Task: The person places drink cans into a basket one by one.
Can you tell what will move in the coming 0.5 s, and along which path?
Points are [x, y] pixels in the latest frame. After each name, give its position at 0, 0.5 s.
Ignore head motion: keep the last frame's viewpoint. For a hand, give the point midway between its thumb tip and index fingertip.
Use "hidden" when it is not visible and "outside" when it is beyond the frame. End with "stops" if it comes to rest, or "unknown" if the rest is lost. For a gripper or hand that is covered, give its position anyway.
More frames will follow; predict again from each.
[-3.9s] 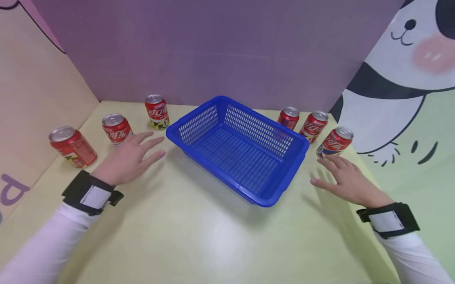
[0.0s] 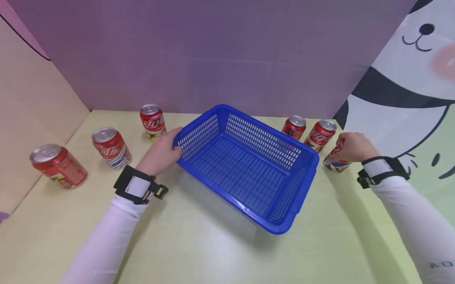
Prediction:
red cola can with blue band: [340, 155] [344, 120]
right hand: [334, 154] [338, 117]

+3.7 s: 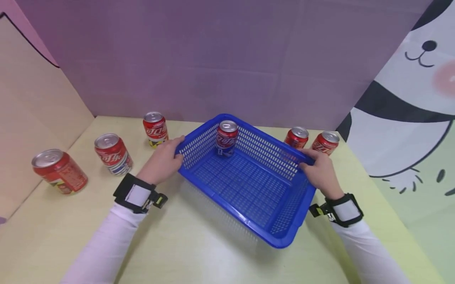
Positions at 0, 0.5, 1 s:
left hand: [184, 144] [184, 143] [173, 100]

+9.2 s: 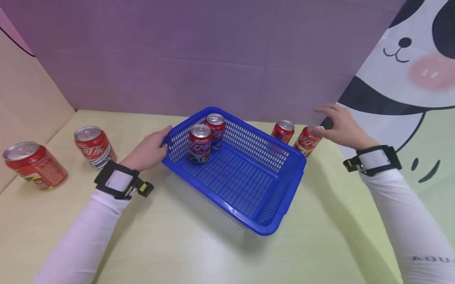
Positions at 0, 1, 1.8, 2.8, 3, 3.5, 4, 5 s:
red cola can with yellow patch: [308, 140] [304, 141] [305, 142] [305, 141] [305, 141] [305, 141] [322, 135] [236, 145]
right hand: [312, 120] [294, 137] [296, 139] [298, 143] [298, 143] [298, 143] [313, 133] [230, 144]

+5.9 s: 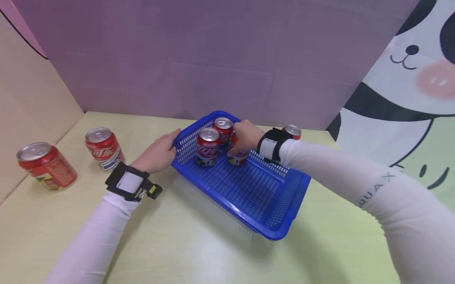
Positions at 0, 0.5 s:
right hand: [232, 146] [265, 124]

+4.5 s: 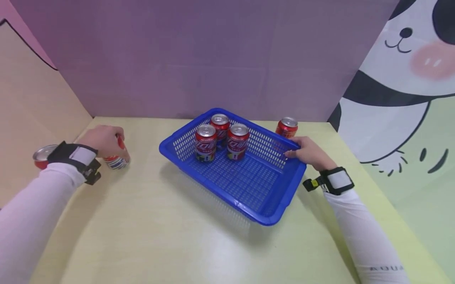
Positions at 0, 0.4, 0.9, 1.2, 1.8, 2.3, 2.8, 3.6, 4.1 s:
red cola can with white-blue stripes: [114, 151] [125, 148] [145, 118] [175, 120] [217, 139] [226, 150] [227, 153] [226, 154] [224, 156]
left hand: [128, 150] [134, 146] [151, 119] [180, 122] [221, 142] [232, 155] [231, 159] [231, 162] [229, 164]

